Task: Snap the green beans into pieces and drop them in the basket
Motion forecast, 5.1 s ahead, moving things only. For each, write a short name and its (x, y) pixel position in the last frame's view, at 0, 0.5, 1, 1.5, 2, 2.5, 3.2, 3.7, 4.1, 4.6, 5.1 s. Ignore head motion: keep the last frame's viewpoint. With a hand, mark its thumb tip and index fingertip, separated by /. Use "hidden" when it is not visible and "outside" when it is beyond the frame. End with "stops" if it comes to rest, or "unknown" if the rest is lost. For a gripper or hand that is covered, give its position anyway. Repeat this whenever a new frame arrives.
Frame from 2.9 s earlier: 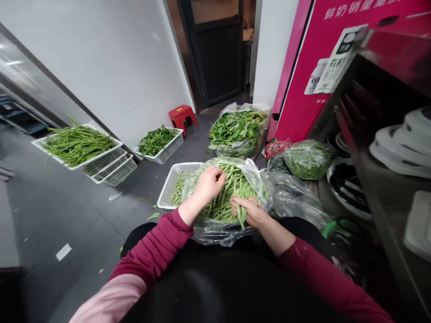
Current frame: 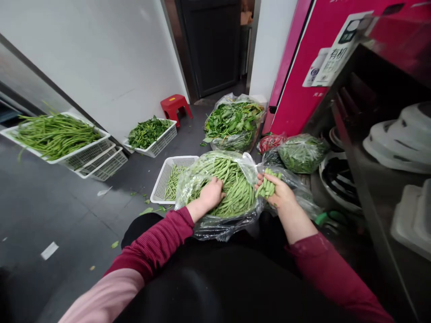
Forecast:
bunch of snapped green beans: (267, 186) (252, 203) (236, 206) (239, 213) (242, 205) (241, 211) (233, 218) (267, 188) (247, 200) (238, 199) (242, 211)
left hand: (228, 193)/(224, 190) (234, 192)/(231, 195) (235, 227)/(230, 232) (224, 170)/(220, 175) (227, 176)/(227, 180) (230, 184)/(230, 185) (230, 200)/(228, 204) (241, 203)/(235, 205) (237, 190)/(235, 198) (231, 201)/(227, 211) (225, 182)/(228, 187)
right hand: (263, 176)/(263, 176) (245, 192)/(245, 193) (229, 199)/(229, 197) (232, 207)/(227, 205) (234, 191)/(235, 194) (234, 199)/(231, 199) (227, 207)/(227, 210) (266, 178)/(263, 174) (242, 188)/(241, 187) (232, 187)/(233, 183) (232, 206)/(228, 201)

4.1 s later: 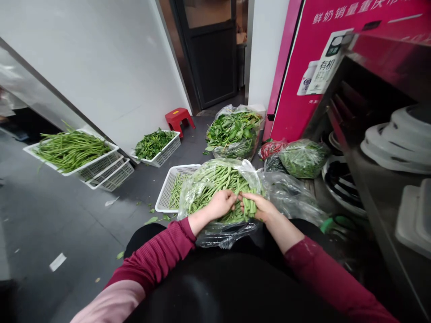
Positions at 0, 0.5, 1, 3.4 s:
bunch of snapped green beans: (249, 205) (239, 205) (242, 217) hidden
left hand: (237, 196)/(236, 204) (232, 207)/(229, 217) (225, 188)/(229, 193) (229, 231)/(227, 233)
right hand: (243, 194)/(242, 194) (233, 194)/(234, 190) (233, 212)/(229, 207) (167, 166)/(172, 165)

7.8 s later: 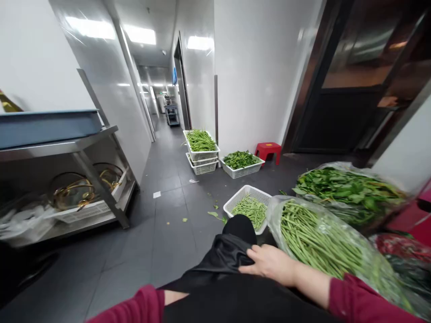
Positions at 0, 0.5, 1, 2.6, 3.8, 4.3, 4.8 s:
bunch of snapped green beans: hidden hidden hidden hidden (383, 287) (368, 277) (382, 293)
clear plastic bag of green beans: (323, 247) (323, 247) (323, 247) (328, 240) (339, 238) stops
right hand: (256, 275)/(244, 273) (294, 296)/(293, 300) (343, 310)/(327, 296) (373, 272)/(379, 284) (373, 266)/(382, 290) (359, 271)/(373, 295) (378, 267)/(380, 280)

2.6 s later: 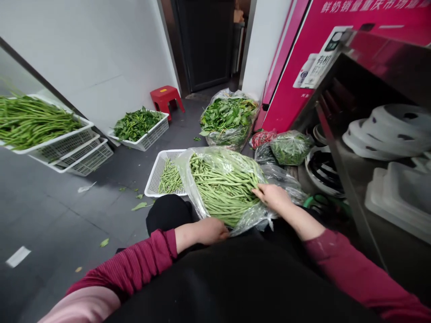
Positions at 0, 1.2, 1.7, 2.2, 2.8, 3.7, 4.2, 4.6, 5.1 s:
bunch of snapped green beans: hidden (257, 229) (248, 222) (257, 213) (251, 216) (249, 215) (255, 226) (239, 211) (238, 217)
left hand: (229, 238)/(226, 241) (221, 187)/(218, 184) (223, 174)/(231, 172) (228, 188)/(224, 192) (227, 183)/(227, 189) (224, 192)/(224, 191) (225, 196)/(221, 196) (230, 200)/(228, 214) (219, 220)/(212, 225)
right hand: (251, 193)/(254, 196) (248, 213)/(257, 231) (242, 221)/(254, 236) (251, 193)/(254, 203) (245, 193)/(245, 204) (245, 192)/(243, 201) (244, 207)/(243, 208) (236, 188)/(237, 194) (234, 194)/(240, 203)

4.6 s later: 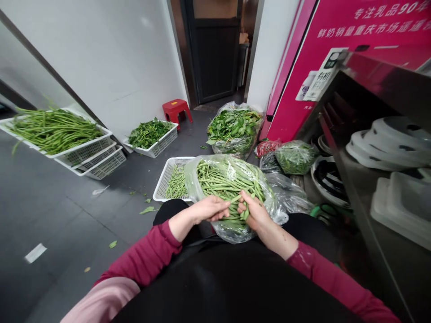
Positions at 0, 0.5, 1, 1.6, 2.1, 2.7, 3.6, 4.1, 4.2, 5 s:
bunch of snapped green beans: (244, 212) (243, 218) (254, 217) (252, 211) (254, 223) (254, 229) (260, 218) (272, 215) (270, 216) (259, 204)
left hand: (236, 200)/(234, 214) (226, 221)/(219, 224) (241, 188)/(242, 195) (245, 195)/(239, 200) (238, 190)/(239, 194) (250, 210)/(248, 213) (253, 205)/(247, 208) (260, 192)/(261, 190) (261, 191)/(260, 191) (220, 156)/(219, 152)
right hand: (242, 190)/(243, 196) (240, 196)/(246, 204) (246, 197)/(248, 208) (253, 190)/(253, 200) (245, 198)/(246, 210) (247, 207)/(245, 216) (248, 216)/(251, 218) (264, 207)/(263, 208) (262, 209)/(260, 209) (248, 196)/(247, 192)

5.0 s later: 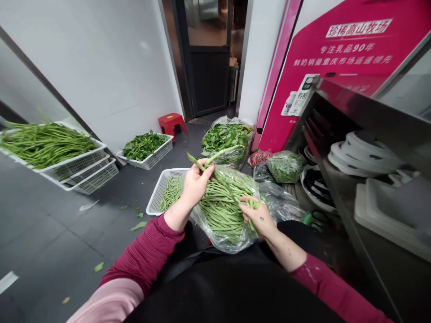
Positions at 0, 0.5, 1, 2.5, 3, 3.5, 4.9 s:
bunch of snapped green beans: (253, 214) (251, 233) (262, 233) (238, 226) (249, 231) (249, 219) hidden
few long green beans: (205, 166) (192, 167) (191, 172) (197, 169) (199, 168) (211, 177) (216, 202)
left hand: (215, 168)/(213, 165) (200, 163)/(198, 165) (196, 166)/(195, 170) (195, 164)/(200, 167) (204, 169)/(205, 167) (220, 180)/(219, 178) (224, 189)/(225, 190)
right hand: (242, 205)/(241, 202) (238, 224)/(235, 225) (249, 214)/(253, 224) (226, 203)/(220, 207) (236, 212)/(232, 217) (243, 202)/(243, 207) unknown

